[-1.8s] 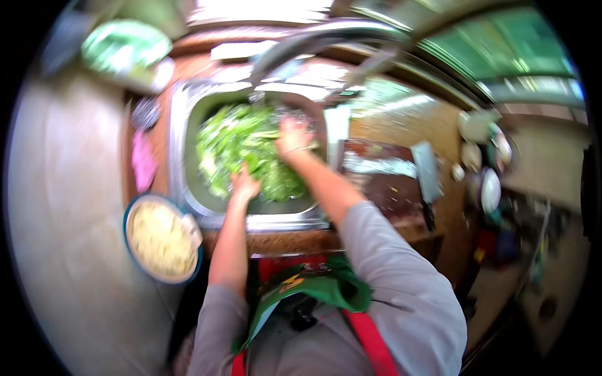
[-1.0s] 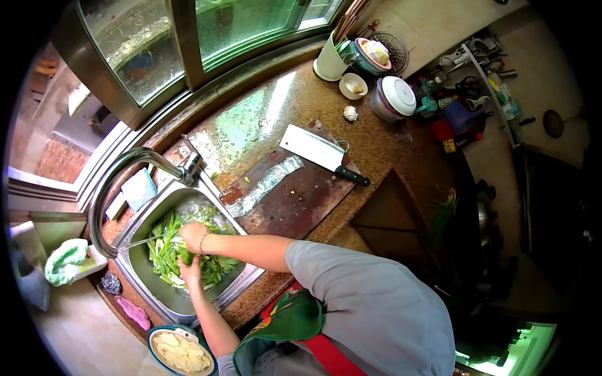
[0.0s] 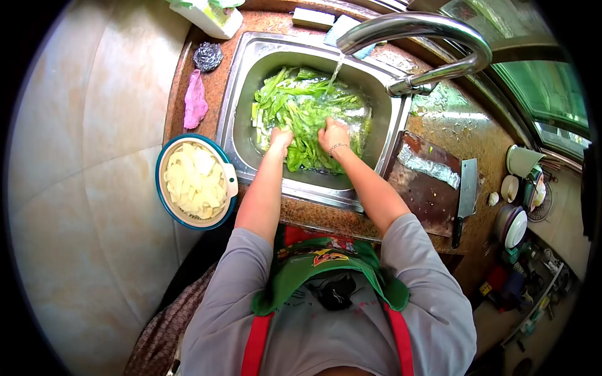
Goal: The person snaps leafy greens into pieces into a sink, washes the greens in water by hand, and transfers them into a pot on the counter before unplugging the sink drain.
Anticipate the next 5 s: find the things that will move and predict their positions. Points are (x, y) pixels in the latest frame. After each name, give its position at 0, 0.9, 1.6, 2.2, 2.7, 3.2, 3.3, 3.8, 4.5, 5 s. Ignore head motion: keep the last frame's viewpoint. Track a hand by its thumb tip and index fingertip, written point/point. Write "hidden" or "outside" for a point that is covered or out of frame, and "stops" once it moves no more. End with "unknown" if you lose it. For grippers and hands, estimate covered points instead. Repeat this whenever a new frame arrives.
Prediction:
leafy greens: (306, 118) (305, 119) (308, 118) (306, 118) (314, 117) (343, 151) (336, 152) hidden hidden hidden
left hand: (291, 134)/(286, 129) (301, 122)/(292, 117) (304, 129)/(284, 122) (294, 133)/(281, 119) (325, 145)/(321, 125) (347, 170)/(344, 142) (353, 171)/(350, 144) (429, 282)/(442, 271) (359, 337)/(365, 337) (349, 332)/(357, 333)
right hand: (321, 129)/(328, 122) (310, 128)/(320, 118) (315, 136)/(332, 113) (323, 141)/(321, 121) (329, 154)/(334, 137) (358, 202)/(361, 195) (370, 224)/(376, 217) (356, 319)/(358, 316) (308, 342)/(302, 341) (295, 350)/(289, 348)

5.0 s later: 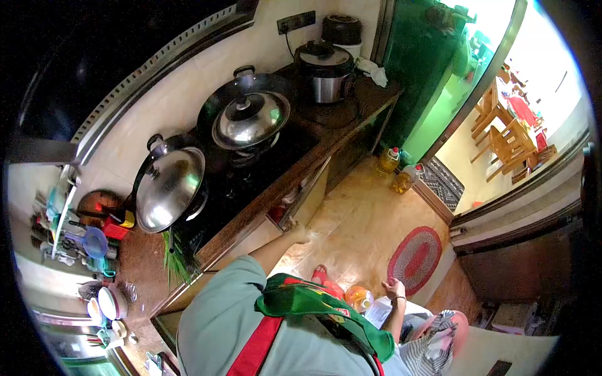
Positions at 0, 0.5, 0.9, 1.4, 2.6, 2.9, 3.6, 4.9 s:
black inner cooking pot: (341, 30) (341, 30) (341, 30) (341, 30) (353, 1) (343, 33) (327, 290) outside
glossy cabinet door: (309, 196) (302, 199) hidden hidden hidden hidden (314, 232) hidden
left hand: (306, 241)/(300, 221) (300, 212)/(290, 209) (299, 200)/(294, 201) (324, 122)/(319, 126) outside outside/(316, 6) (375, 298)/(359, 309) outside
right hand: (382, 284)/(391, 279) (385, 198)/(390, 200) (354, 90)/(359, 90) (360, 87)/(361, 85) (370, 7)/(374, 2) (376, 48)/(371, 17) (351, 219)/(341, 223) outside

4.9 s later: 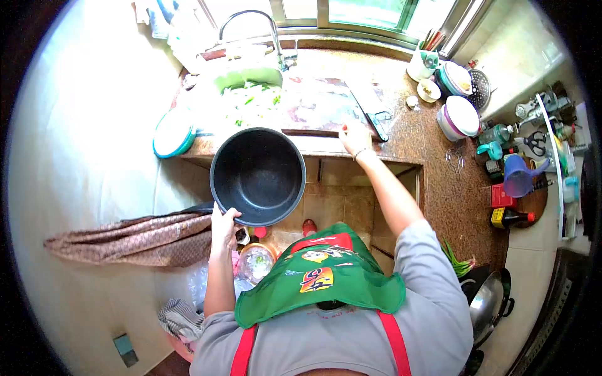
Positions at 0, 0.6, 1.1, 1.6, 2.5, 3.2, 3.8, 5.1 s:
black inner cooking pot: (258, 177) (303, 107) (356, 79) stops
strip of clear plastic wrapper: hidden hidden (382, 30) (340, 35) (242, 227) hidden hidden hidden
left hand: (238, 214)/(230, 198) (282, 123)/(276, 111) (337, 80)/(330, 71) (312, 63)/(297, 63) (243, 242)/(239, 242) (260, 290)/(261, 288) (233, 151)/(233, 150) (242, 108)/(239, 114)
right hand: (342, 130)/(345, 130) (340, 64)/(344, 66) (400, 29)/(399, 29) (358, 28)/(356, 28) (243, 222)/(240, 221) (231, 249)/(235, 246) (298, 46)/(306, 47) (251, 100)/(254, 94)

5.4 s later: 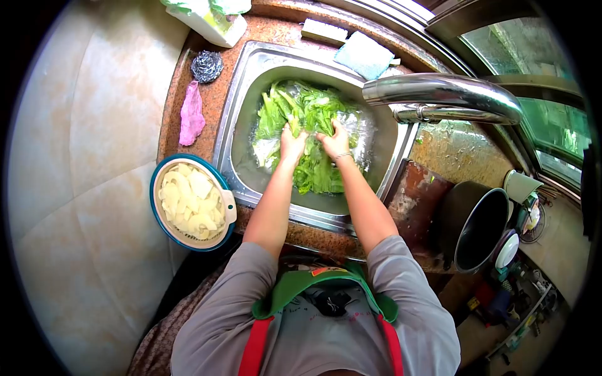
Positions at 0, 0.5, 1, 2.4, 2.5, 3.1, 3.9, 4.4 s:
leafy greens: (307, 134) (312, 138) (307, 138) (306, 146) (311, 152) (523, 244) (334, 161) (312, 137)
left hand: (304, 125)/(288, 121) (281, 134)/(274, 126) (307, 152)/(295, 136) (314, 200)/(303, 178) (324, 214)/(312, 192) (497, 280)/(516, 263) (368, 203)/(360, 188) (292, 107)/(259, 110)
right hand: (315, 134)/(326, 120) (350, 133)/(361, 131) (328, 153)/(340, 139) (343, 208)/(354, 189) (361, 229)/(377, 213) (507, 282)/(525, 275) (477, 251)/(487, 239) (307, 119)/(344, 100)

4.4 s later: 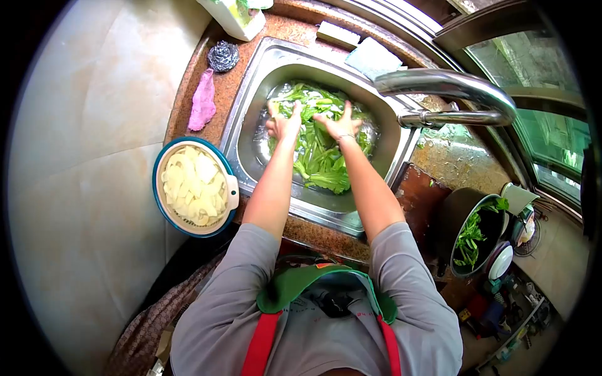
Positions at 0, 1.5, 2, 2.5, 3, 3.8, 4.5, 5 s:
leafy greens: (318, 134) (325, 148) (488, 235) (482, 239) (477, 234) stops
left hand: (300, 104)/(268, 105) (323, 161)/(310, 148) (494, 270)/(506, 246) (486, 256)/(497, 225) (329, 166)/(309, 141) (298, 108)/(298, 105) (311, 201)/(309, 169) (321, 149)/(319, 137)
right hand: (315, 117)/(351, 103) (338, 178)/(343, 152) (476, 272)/(504, 260) (475, 271)/(490, 260) (357, 212)/(380, 176) (307, 113)/(313, 108) (343, 211)/(354, 183) (336, 158)/(339, 145)

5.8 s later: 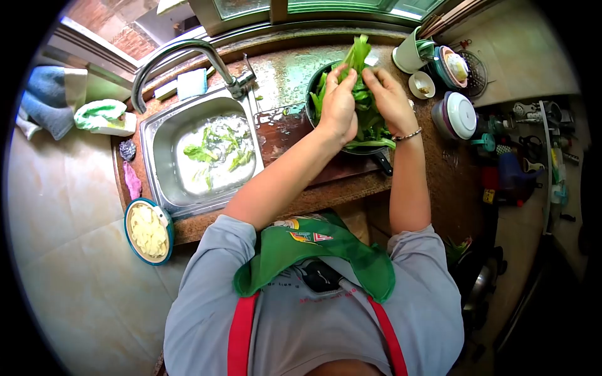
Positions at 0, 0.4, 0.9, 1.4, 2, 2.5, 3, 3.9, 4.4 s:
left hand: (350, 71)/(348, 65) (355, 84)/(345, 93) (241, 139)/(246, 143) (206, 177)/(194, 153) (192, 137)/(190, 145) (201, 156)/(202, 154) (191, 171)/(192, 171) (228, 121)/(227, 117) (360, 92)/(328, 86)
right hand: (365, 72)/(360, 73) (354, 107)/(356, 95) (366, 84)/(372, 77) (229, 171)/(227, 131) (200, 134)/(203, 131) (197, 169)/(201, 158) (220, 151)/(222, 143) (244, 122)/(244, 104) (376, 114)/(385, 92)

